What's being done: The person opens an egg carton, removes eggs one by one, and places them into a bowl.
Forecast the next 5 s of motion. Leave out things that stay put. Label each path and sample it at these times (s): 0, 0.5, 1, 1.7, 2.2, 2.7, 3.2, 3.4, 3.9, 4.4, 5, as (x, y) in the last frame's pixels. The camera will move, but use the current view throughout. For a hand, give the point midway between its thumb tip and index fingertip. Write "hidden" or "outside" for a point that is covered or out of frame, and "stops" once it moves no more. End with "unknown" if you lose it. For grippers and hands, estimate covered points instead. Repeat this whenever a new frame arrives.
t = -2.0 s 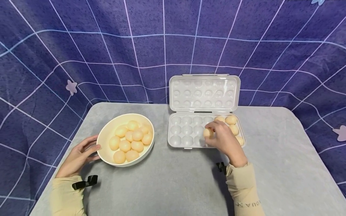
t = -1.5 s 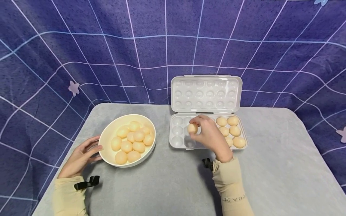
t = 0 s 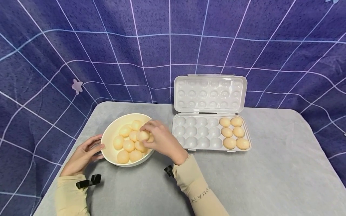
pale brown egg: (143, 136) (132, 141) (131, 145) stops
right hand: (138, 137) (126, 140) (127, 145) (126, 148) (136, 143) (151, 140) (166, 139) (172, 137) (192, 133) (209, 130) (222, 132)

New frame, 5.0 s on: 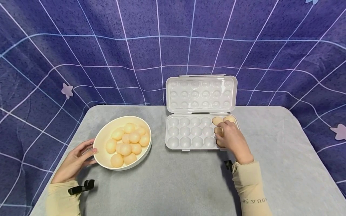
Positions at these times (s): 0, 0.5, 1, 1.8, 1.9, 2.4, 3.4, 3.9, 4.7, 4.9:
pale brown egg: (218, 130) (219, 130) (218, 128) (197, 124) (193, 124) (176, 127) (146, 141) (142, 146) stops
right hand: (214, 131) (215, 130) (214, 127) (192, 124) (188, 124) (170, 128) (138, 142) (135, 146) stops

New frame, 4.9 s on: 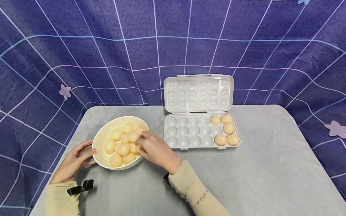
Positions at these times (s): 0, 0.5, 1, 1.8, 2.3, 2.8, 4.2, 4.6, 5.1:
right hand: (134, 146) (145, 141) (164, 135) (188, 125) (198, 122) (207, 121) (210, 119) (211, 118) (207, 117)

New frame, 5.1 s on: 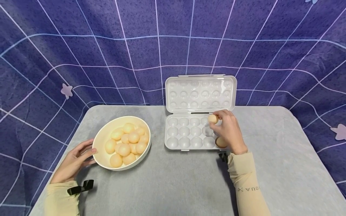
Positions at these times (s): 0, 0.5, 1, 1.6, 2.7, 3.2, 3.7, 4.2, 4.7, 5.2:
pale brown egg: (213, 119) (206, 120) (193, 123) (170, 129) (133, 148) (130, 153) (130, 150) (130, 148) stops
right hand: (209, 118) (202, 120) (188, 124) (165, 130) (127, 148) (124, 154) (126, 153) (126, 150) (136, 148) (151, 146)

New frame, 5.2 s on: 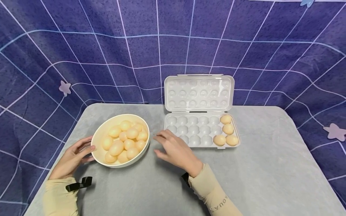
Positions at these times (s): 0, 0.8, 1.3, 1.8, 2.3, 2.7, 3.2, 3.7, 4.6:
pale brown egg: (220, 140) (220, 140) (220, 140) (220, 140) (219, 140) (219, 139) (217, 135) (204, 130) (166, 130)
right hand: (151, 143) (177, 138) (190, 134) (207, 134) (214, 138) (215, 138) (212, 134) (199, 130) (161, 132)

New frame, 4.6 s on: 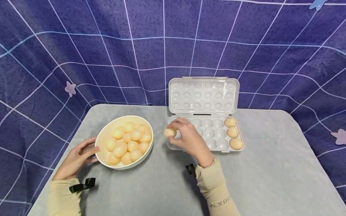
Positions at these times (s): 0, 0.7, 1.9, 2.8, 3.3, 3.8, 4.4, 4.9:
pale brown egg: (170, 133) (146, 139) (138, 140) stops
right hand: (165, 134) (141, 139) (132, 139) (143, 136) (161, 131) (177, 126) (197, 121) (212, 118)

